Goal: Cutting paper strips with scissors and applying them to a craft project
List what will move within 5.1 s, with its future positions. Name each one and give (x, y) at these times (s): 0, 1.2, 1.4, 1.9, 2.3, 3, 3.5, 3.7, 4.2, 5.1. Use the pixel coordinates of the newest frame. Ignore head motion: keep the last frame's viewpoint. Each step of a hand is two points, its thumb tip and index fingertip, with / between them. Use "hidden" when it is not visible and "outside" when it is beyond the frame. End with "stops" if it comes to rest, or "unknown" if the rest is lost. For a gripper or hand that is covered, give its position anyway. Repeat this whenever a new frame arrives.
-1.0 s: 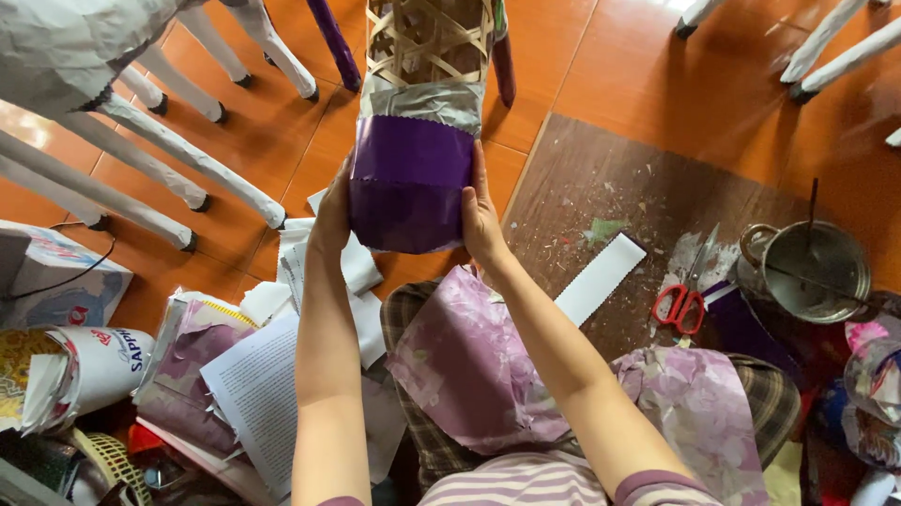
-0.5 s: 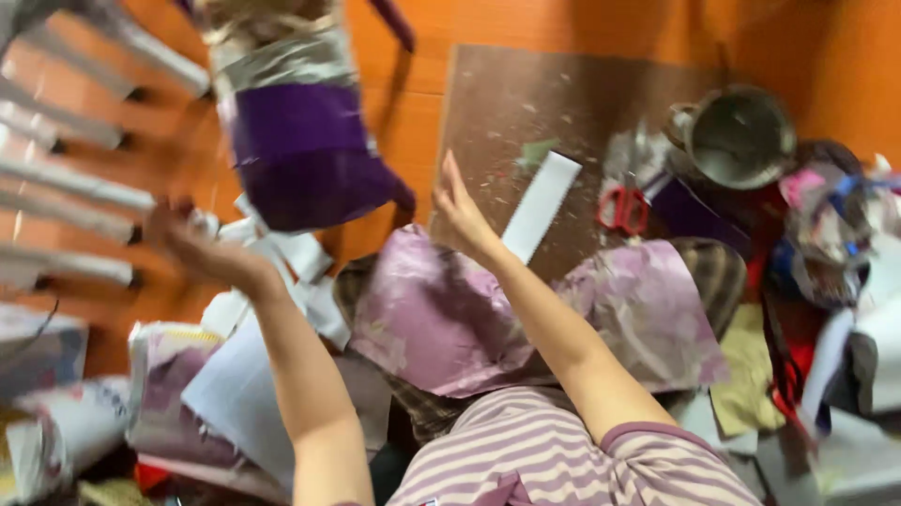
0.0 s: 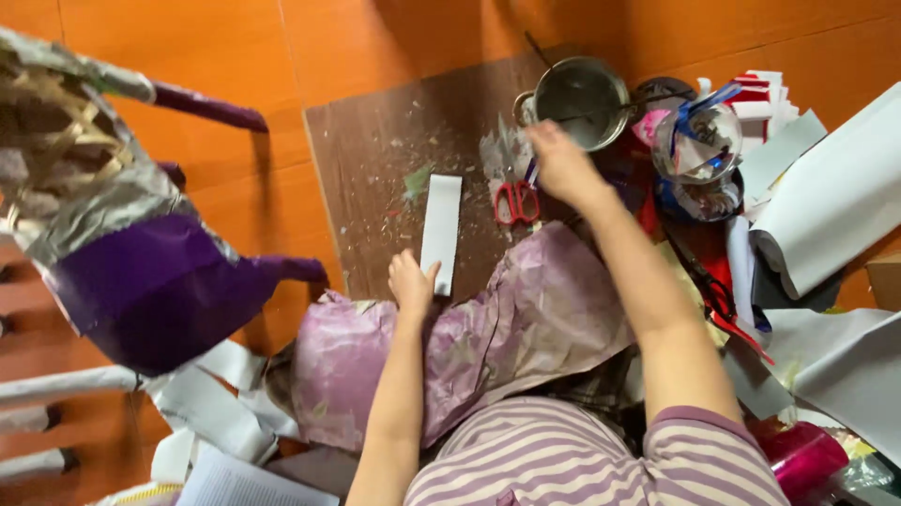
paper strip, white on one side and purple on the other: (442, 233) (452, 217) (451, 215) (429, 215) (423, 217) (417, 212) (410, 218) (410, 218) (408, 211) (402, 208)
long thin glue stick: (614, 108) (569, 139) (577, 141) (572, 154) (574, 158) (486, 178) (419, 193) (445, 237) (464, 283) (547, 173)
left hand: (438, 264)/(414, 251) (437, 251)/(433, 245) (429, 245)/(427, 243) (426, 246)/(421, 247) (427, 245)/(420, 247) (429, 242)/(421, 244) (428, 249)/(423, 247) (422, 251)/(421, 250) (413, 246)/(413, 249) (408, 249)/(411, 236)
right hand: (542, 162)/(524, 134) (581, 169)/(562, 180) (590, 168)/(569, 177) (576, 179)/(568, 178) (575, 187)/(577, 182) (512, 199)/(501, 192) (442, 216)/(423, 204) (468, 256)/(454, 244) (496, 296)/(480, 289) (474, 177)/(465, 169)

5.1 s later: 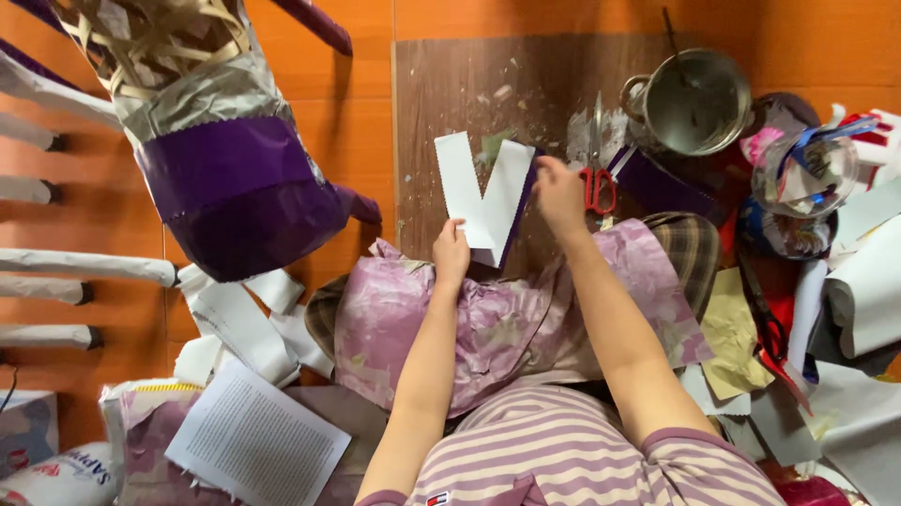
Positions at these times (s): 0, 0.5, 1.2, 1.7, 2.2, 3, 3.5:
paper strip, white on one side and purple on the other: (460, 188) (450, 191) (232, 202) (130, 140) (147, 131) (108, 142) (130, 138)
long thin glue stick: (620, 182) (684, 129) stops
left hand: (458, 232)/(462, 219) (456, 241)/(458, 230) (145, 244)/(134, 261) (51, 185)/(20, 145) (63, 192)/(68, 156) (11, 192)/(36, 149) outside
right hand: (546, 173)/(538, 163) (665, 170)/(651, 158) (339, 169)/(343, 171) (204, 109)/(206, 125) (229, 112)/(227, 136) (191, 138)/(182, 84) (333, 182)/(333, 143)

